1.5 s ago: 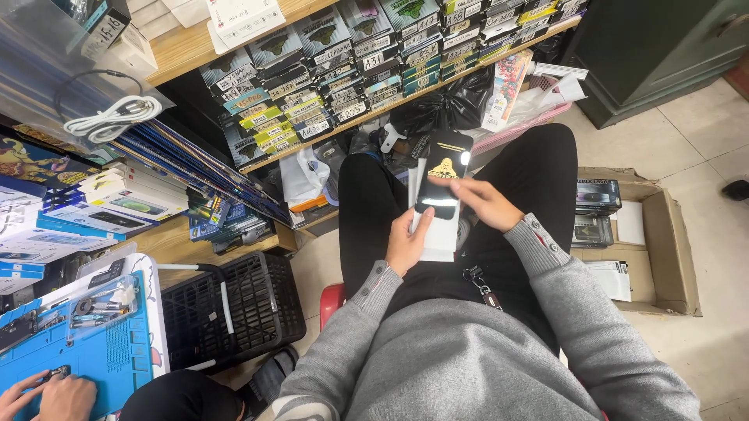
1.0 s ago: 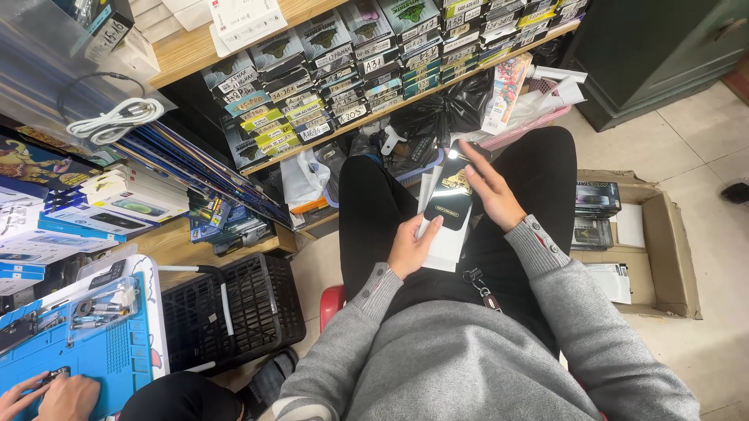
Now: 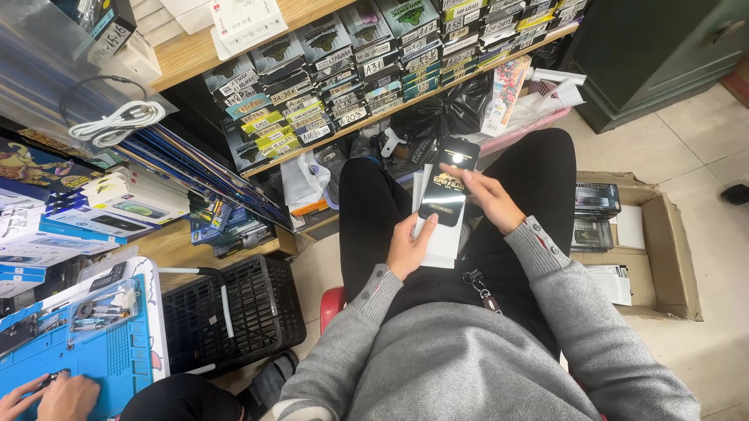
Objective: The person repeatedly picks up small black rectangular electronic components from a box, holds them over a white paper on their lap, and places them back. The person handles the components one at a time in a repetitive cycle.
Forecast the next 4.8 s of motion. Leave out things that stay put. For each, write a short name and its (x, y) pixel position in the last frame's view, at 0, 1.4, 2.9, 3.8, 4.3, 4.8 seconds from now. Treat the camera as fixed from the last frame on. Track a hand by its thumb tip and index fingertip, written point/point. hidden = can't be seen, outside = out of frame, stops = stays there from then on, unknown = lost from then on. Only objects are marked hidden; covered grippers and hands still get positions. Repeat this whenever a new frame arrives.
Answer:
right hand: (465, 171)/(445, 166) (477, 161)/(461, 147) (474, 162)/(461, 144) (434, 204)/(416, 201) (476, 161)/(459, 143) (456, 181)/(447, 154)

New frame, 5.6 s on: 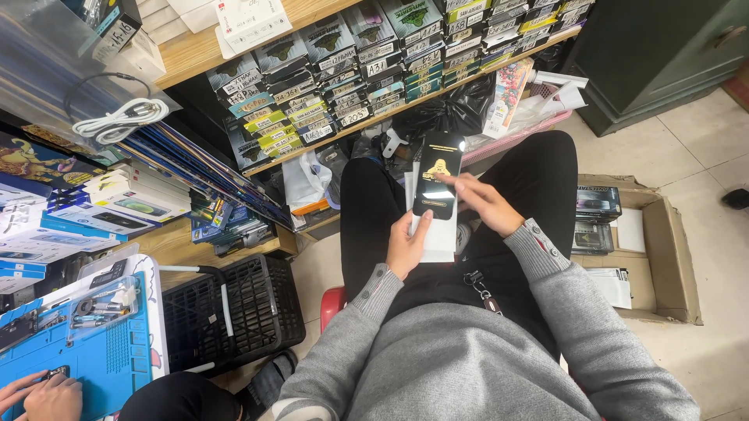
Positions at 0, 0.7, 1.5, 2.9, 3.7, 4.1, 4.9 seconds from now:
black screen protector with gold logo: (439, 175) (446, 182) (454, 186) (443, 179) (429, 173) (428, 173) (449, 185)
right hand: (458, 184)/(441, 177) (439, 201)/(425, 180) (473, 165)/(452, 157) (478, 165)/(453, 173) (446, 201)/(431, 186) (447, 197)/(442, 221) (466, 172)/(449, 149)

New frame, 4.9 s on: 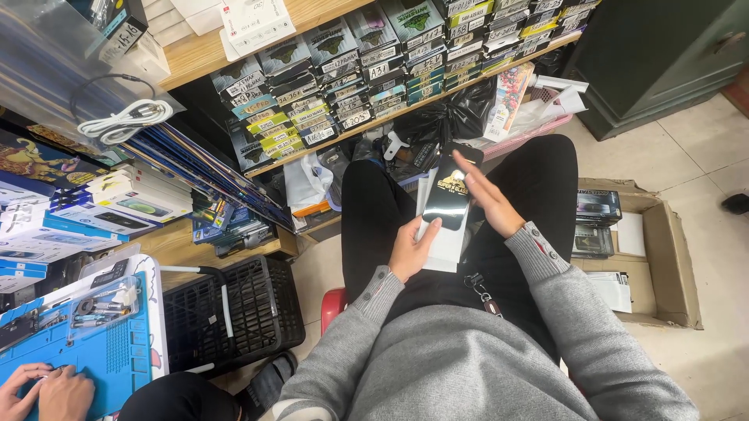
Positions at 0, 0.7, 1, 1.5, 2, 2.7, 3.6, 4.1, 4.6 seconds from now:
black screen protector with gold logo: (452, 187) (449, 186) (459, 192) (454, 189) (437, 179) (458, 191) (434, 178) (454, 190) (442, 183)
left hand: (442, 218)/(445, 229) (441, 217)/(443, 228) (445, 223)/(445, 233) (442, 220)/(444, 230) (432, 213)/(438, 221) (443, 224)/(444, 230) (426, 215)/(431, 225) (448, 218)/(448, 227) (435, 215)/(440, 223)
right hand: (468, 173)/(452, 151) (442, 188)/(429, 196) (482, 162)/(461, 153) (458, 181)/(447, 155) (441, 213)/(420, 208) (482, 164)/(478, 139) (438, 209)/(418, 204) (480, 165)/(469, 143) (434, 219)/(417, 199)

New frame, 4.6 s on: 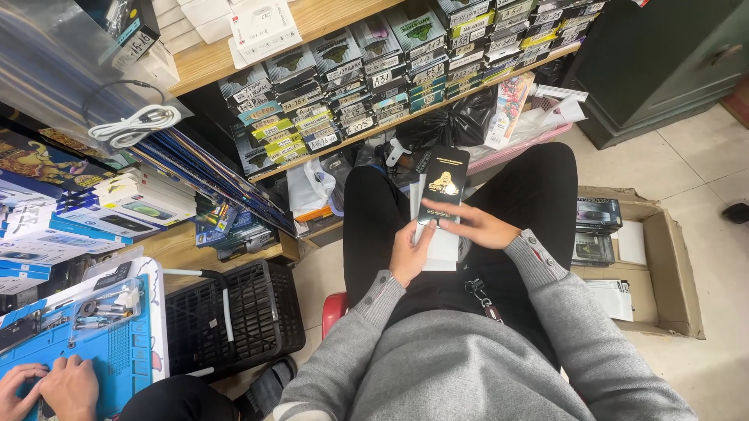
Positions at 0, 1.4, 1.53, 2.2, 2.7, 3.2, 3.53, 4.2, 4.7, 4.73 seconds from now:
black screen protector with gold logo: (444, 188) (453, 187) (443, 202) (485, 159) (459, 177) (450, 202) hidden hidden hidden hidden
white paper sleeve: (441, 240) (447, 234) (445, 249) (443, 247) (443, 246) (444, 248) (439, 247) (498, 185) (619, 296) (613, 300)
stack of white paper sleeves: (433, 228) (425, 218) (421, 219) (431, 215) (429, 217) (431, 219) (428, 217) (430, 221) stops
left hand: (437, 220)/(442, 228) (425, 211)/(436, 211) (420, 211)/(430, 209) (441, 220)/(440, 222) (437, 217)/(439, 217) (440, 221)/(442, 221) (433, 216)/(436, 217) (430, 215)/(439, 215) (437, 219)/(445, 221) (437, 219)/(445, 221)
right hand: (436, 224)/(419, 204) (461, 186)/(456, 177) (455, 202)/(452, 196) (494, 164)/(495, 157) (467, 182)/(468, 175) (461, 193)/(460, 161) (452, 205)/(446, 198) (511, 191)/(514, 182) (632, 294)/(641, 301) (627, 299)/(634, 306)

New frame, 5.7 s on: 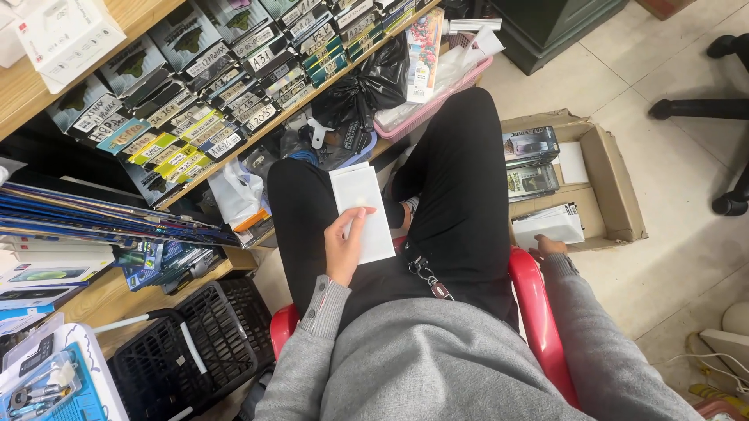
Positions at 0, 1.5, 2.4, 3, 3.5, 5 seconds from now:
white paper sleeve: (547, 227) (551, 256) stops
stack of white paper sleeves: (362, 213) (364, 220) (366, 222) (375, 221) (372, 221) (350, 227)
black screen protector with gold logo: hidden hidden hidden hidden (382, 158) (342, 182)
left hand: (363, 213)/(374, 212) (368, 225)/(347, 198) (371, 225)/(344, 197) (383, 224)/(365, 206) (371, 222)/(365, 215) (335, 213)/(352, 220)
right hand: (530, 235)/(546, 245) (380, 168)/(376, 172) (375, 185)/(375, 184) (380, 157)/(376, 159) (395, 143)/(396, 156) (362, 212)/(339, 196)

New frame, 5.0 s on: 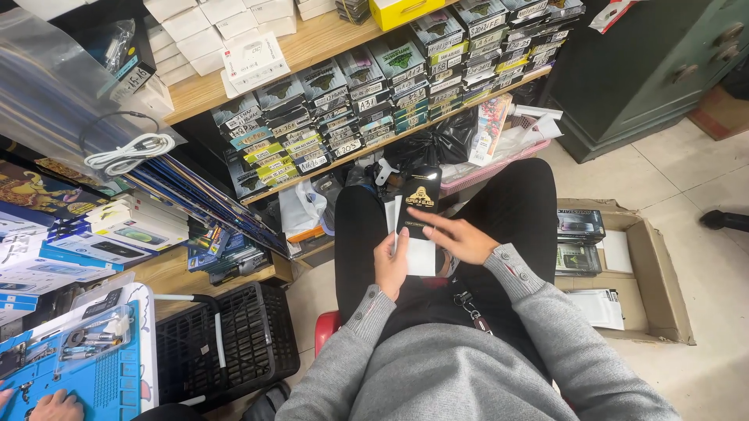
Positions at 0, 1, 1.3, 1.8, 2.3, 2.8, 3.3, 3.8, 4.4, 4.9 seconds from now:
black screen protector with gold logo: (419, 203) (433, 207) (420, 202) (436, 207) (433, 204) (436, 205) (443, 210) (425, 204) (443, 210) (418, 202)
left hand: (408, 228)/(417, 239) (419, 231)/(427, 241) (407, 230)/(415, 234) (421, 233)/(428, 235) (417, 233)/(426, 239) (419, 232)/(427, 236) (425, 235)/(432, 246) (412, 232)/(421, 236) (426, 237)/(431, 240) (406, 232)/(413, 232)
right hand: (432, 230)/(414, 215) (440, 206)/(427, 185) (420, 237)/(404, 224) (450, 194)/(436, 183) (430, 217)/(417, 196) (429, 218)/(414, 209) (452, 192)/(449, 167) (420, 243)/(405, 226) (461, 185)/(457, 163) (422, 246)/(407, 222)

